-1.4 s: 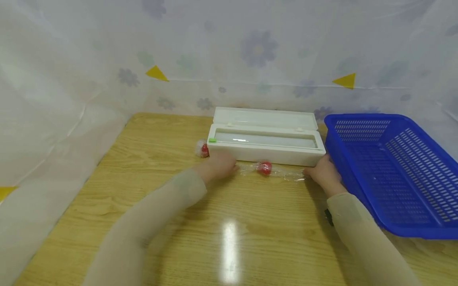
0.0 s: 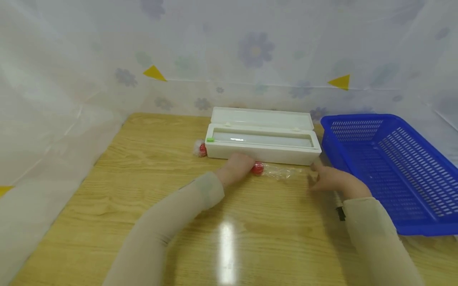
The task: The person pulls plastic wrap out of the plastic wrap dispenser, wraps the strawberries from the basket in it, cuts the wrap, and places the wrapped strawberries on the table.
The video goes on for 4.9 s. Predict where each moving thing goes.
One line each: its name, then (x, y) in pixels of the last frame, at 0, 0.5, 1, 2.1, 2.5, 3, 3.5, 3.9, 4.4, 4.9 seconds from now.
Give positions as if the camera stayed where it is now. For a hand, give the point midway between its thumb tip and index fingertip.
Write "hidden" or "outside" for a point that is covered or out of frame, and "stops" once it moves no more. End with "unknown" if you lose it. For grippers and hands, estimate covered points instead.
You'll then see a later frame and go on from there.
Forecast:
red strawberry: (258, 168) (259, 170) (259, 169) (261, 165) (264, 158) (264, 155) (261, 148) (260, 148) (265, 157) (263, 147)
clear plastic wrap sheet: (276, 171) (262, 170) (260, 171) (270, 180) (269, 174) (267, 170) (265, 165) (264, 154) (270, 156) (265, 145)
left hand: (250, 166) (251, 169) (252, 169) (260, 161) (260, 154) (263, 150) (259, 143) (257, 146) (269, 155) (264, 144)

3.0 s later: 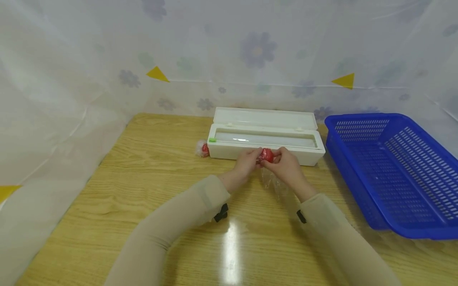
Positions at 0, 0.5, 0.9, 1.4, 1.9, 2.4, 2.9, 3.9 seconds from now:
red strawberry: (267, 156) (264, 148) (263, 149) (267, 157) (265, 147) (266, 150) (264, 151) (210, 130)
clear plastic wrap sheet: (270, 171) (268, 165) (266, 154) (272, 156) (267, 145) (267, 149) (264, 150) (210, 129)
left hand: (266, 150) (261, 144) (260, 147) (272, 155) (267, 144) (265, 146) (264, 145) (210, 126)
right hand: (270, 160) (269, 156) (273, 154) (278, 152) (273, 139) (275, 144) (270, 143) (265, 142)

